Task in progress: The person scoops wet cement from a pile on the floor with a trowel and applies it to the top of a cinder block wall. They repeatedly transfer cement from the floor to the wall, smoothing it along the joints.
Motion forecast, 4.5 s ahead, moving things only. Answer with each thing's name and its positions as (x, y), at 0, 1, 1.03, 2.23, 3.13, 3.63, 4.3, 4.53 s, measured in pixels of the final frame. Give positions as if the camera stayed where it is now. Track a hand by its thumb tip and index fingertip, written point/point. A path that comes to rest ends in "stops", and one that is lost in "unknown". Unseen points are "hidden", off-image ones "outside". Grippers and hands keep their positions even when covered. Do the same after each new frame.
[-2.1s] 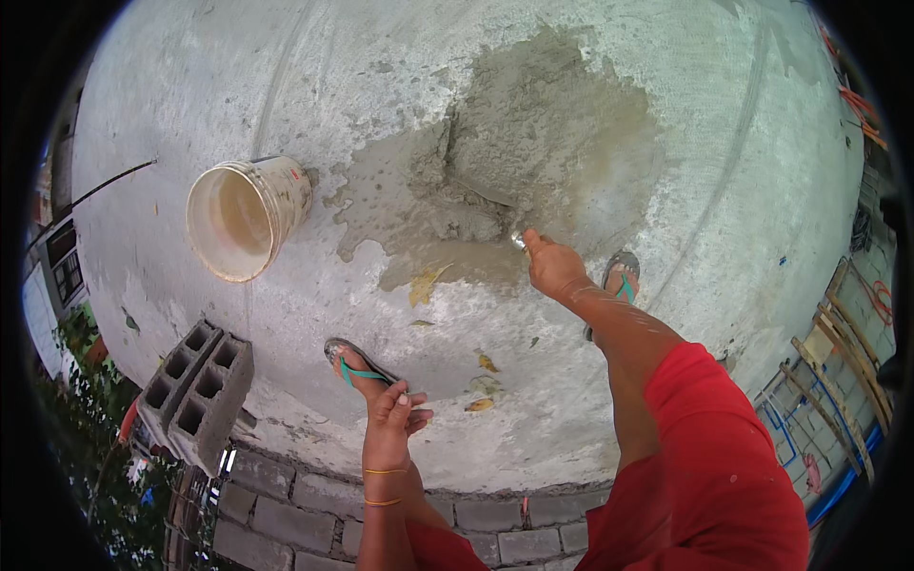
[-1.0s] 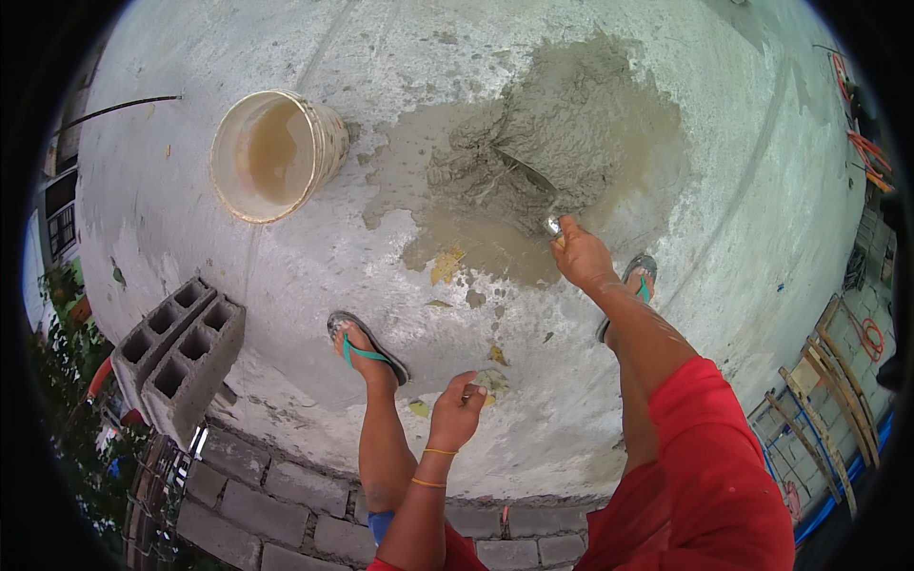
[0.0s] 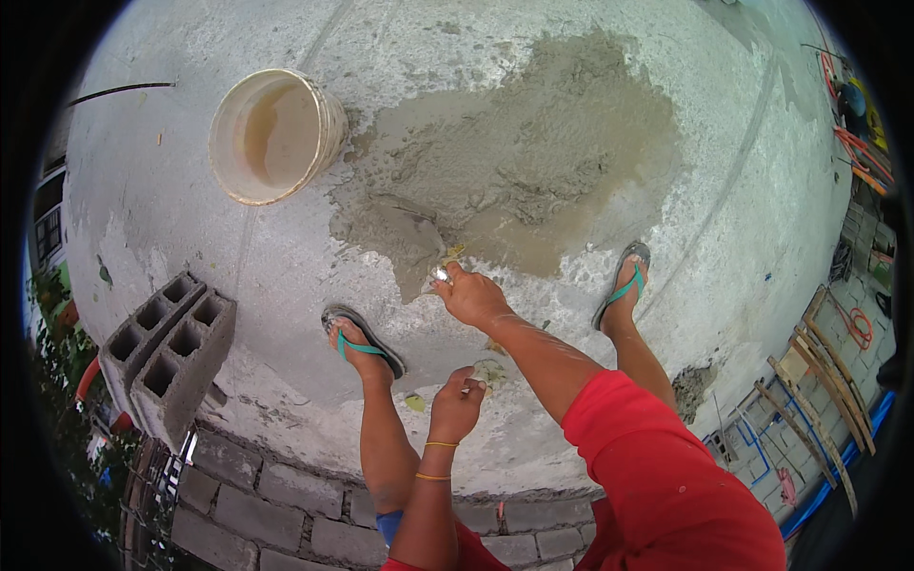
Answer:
steel trowel with wooden handle: (440, 271) (531, 335) (533, 344) (653, 221) (680, 217) (613, 292) (666, 242) (688, 220)
left hand: (483, 385)/(473, 369) (501, 403)/(494, 401) (499, 401)/(492, 399) (524, 375)/(517, 360) (508, 371)/(501, 354) (501, 367)/(494, 352) (506, 360)/(499, 350) (506, 360)/(500, 350)
right hand: (441, 283)/(454, 271) (534, 352)/(540, 334) (538, 360)/(544, 341) (648, 230)/(651, 232) (682, 237)/(681, 230) (618, 306)/(623, 296) (670, 249)/(672, 246) (684, 229)/(686, 230)

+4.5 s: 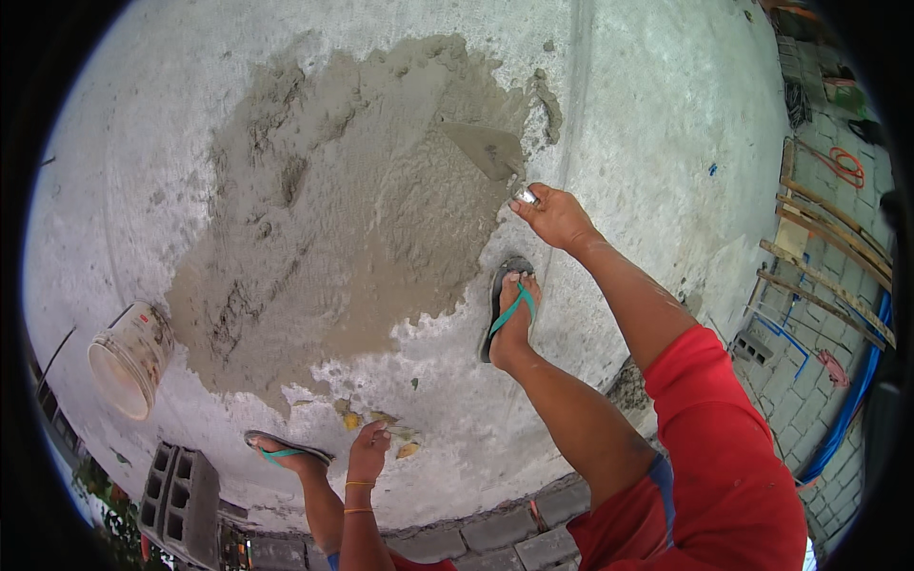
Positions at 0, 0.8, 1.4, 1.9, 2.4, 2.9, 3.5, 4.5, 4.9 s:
steel trowel with wooden handle: (520, 188) (309, 305) (502, 147) (306, 212) (487, 77) (277, 229) (287, 195) (308, 366) (291, 367)
left hand: (387, 434)/(383, 423) (386, 432)/(381, 420) (379, 434)/(372, 419) (374, 442)/(369, 427) (364, 448)/(362, 431) (361, 442)/(359, 428) (370, 433)/(368, 421) (363, 457)/(361, 442) (361, 472)/(363, 455)
right hand: (512, 209)/(529, 199) (313, 321)/(330, 302) (496, 141)/(493, 158) (305, 214)/(326, 215) (465, 107)/(482, 100) (294, 263)/(296, 237) (309, 214)/(318, 199) (334, 381)/(312, 356) (311, 390)/(303, 367)

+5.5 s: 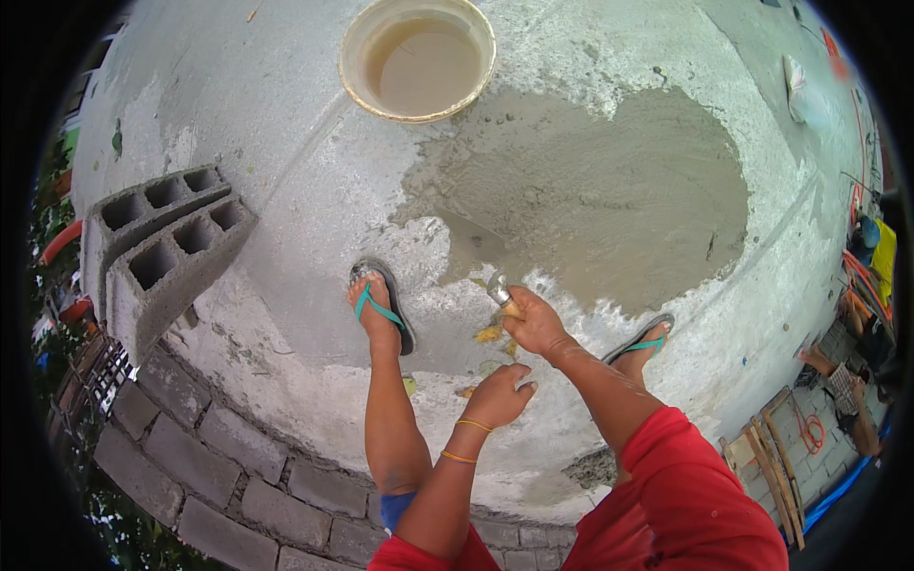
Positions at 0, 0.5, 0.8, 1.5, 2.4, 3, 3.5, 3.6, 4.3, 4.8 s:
steel trowel with wooden handle: (496, 287) (557, 264) (538, 272) (658, 277) (708, 328) (691, 143) (715, 252) (708, 206) (745, 134) (731, 133)
left hand: (532, 386)/(526, 372) (519, 384)/(512, 366) (525, 377)/(518, 358) (525, 363)/(518, 344) (786, 344)/(778, 325) (719, 234)/(691, 219) (737, 251)/(714, 240) (735, 254)/(712, 243) (754, 250)/(732, 239) (759, 243)/(737, 232)
right hand: (505, 316)/(504, 293) (551, 279)/(552, 273) (542, 284)/(546, 283) (665, 291)/(668, 289) (701, 324)/(699, 327) (684, 122)/(681, 138) (705, 230)/(703, 242) (698, 194)/(698, 207) (746, 150)/(745, 147) (734, 148)/(734, 150)

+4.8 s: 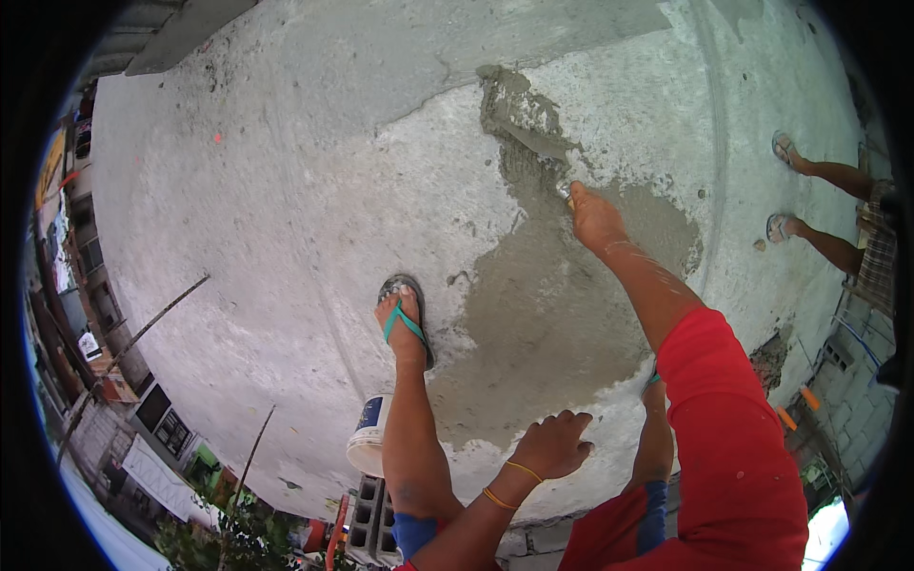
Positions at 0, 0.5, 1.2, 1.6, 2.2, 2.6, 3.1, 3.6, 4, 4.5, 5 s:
steel trowel with wooden handle: (563, 186) (561, 147) (568, 83) (568, 261) (577, 286) (610, 320) (644, 365) (642, 393) (641, 388) (551, 319) (517, 232)
white plastic bucket: (368, 437) (368, 437) (368, 437) (368, 437) (368, 437) (368, 437) (368, 437) (368, 437) (373, 440) (329, 443) (442, 404)
left hand: (586, 448)/(584, 420) (588, 444)/(586, 416) (588, 442)/(585, 415) (591, 435)/(587, 405) (585, 430)/(584, 403) (572, 414)/(565, 400) (395, 430)/(388, 420) (413, 450)/(430, 434) (404, 443)/(406, 431) (355, 469)/(349, 454) (366, 431)/(363, 432)
right hand: (579, 206)/(582, 198) (565, 171)/(577, 175) (570, 125)/(579, 104) (579, 285)/(573, 260) (577, 298)/(578, 304) (606, 342)/(616, 324) (640, 403)/(645, 394) (642, 415)/(650, 416) (640, 411)/(648, 414) (543, 330)/(549, 333) (504, 235)/(507, 239)

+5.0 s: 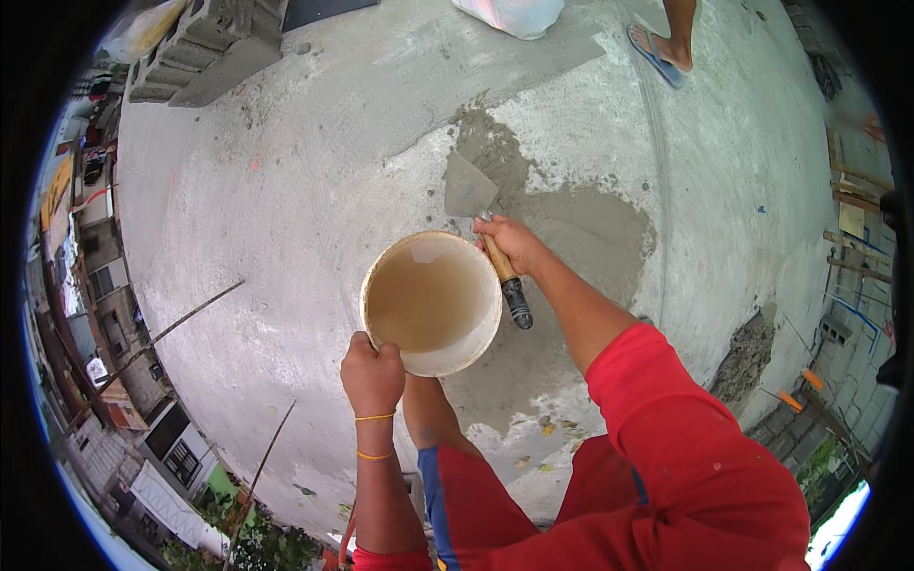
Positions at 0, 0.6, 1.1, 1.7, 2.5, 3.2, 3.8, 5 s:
steel trowel with wooden handle: (483, 221) (479, 223) (537, 259) (538, 161) (514, 155) (511, 255) (527, 214) (486, 226)
white plastic bucket: (430, 304) (444, 289) (365, 283) (310, 301) (317, 302) stops
left hand: (381, 345)/(379, 349) (405, 312)/(388, 324) (354, 335)/(358, 328) (316, 335)/(322, 327) (540, 382)/(532, 371) (544, 367)/(535, 356) (539, 361)/(531, 349) (535, 356)/(528, 345)
right hand: (473, 223)/(477, 228) (470, 238)/(472, 234) (536, 272)/(546, 263) (541, 174)/(548, 162) (523, 175)/(521, 158) (525, 269)/(516, 253) (542, 233)/(530, 209) (510, 244)/(487, 227)

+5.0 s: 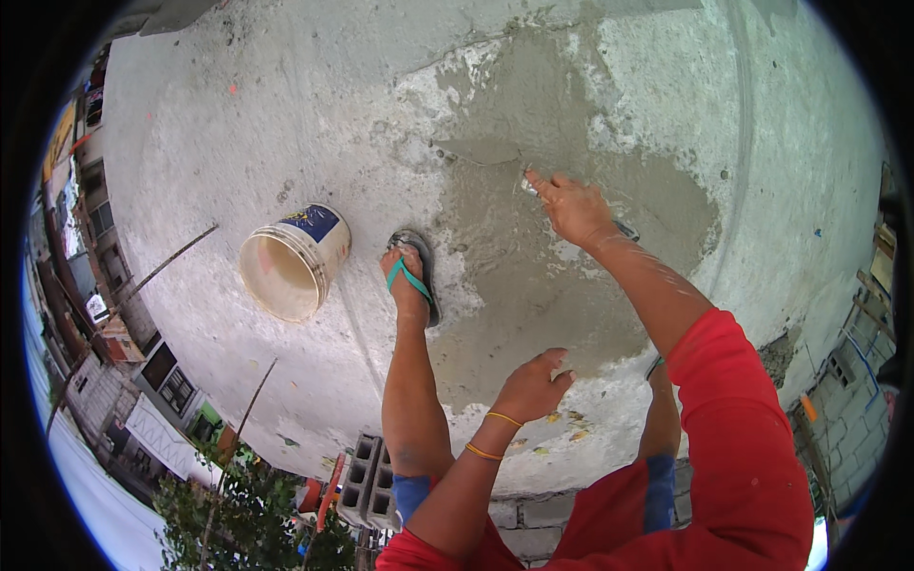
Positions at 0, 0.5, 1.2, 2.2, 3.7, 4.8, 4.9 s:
steel trowel with wooden handle: (528, 183) (559, 331) (577, 260) (591, 324) (627, 321) (783, 410) (781, 409)
left hand: (570, 374)/(562, 354) (569, 382)/(560, 363) (576, 382)/(566, 369) (567, 397)/(565, 385) (549, 348)/(542, 338) (414, 470)/(418, 461) (414, 477)/(417, 466)
right hand: (558, 213)/(529, 183) (580, 342)/(555, 327) (603, 278)/(580, 254) (611, 336)/(593, 319) (619, 340)/(623, 342) (775, 422)/(772, 418) (772, 423)/(768, 420)

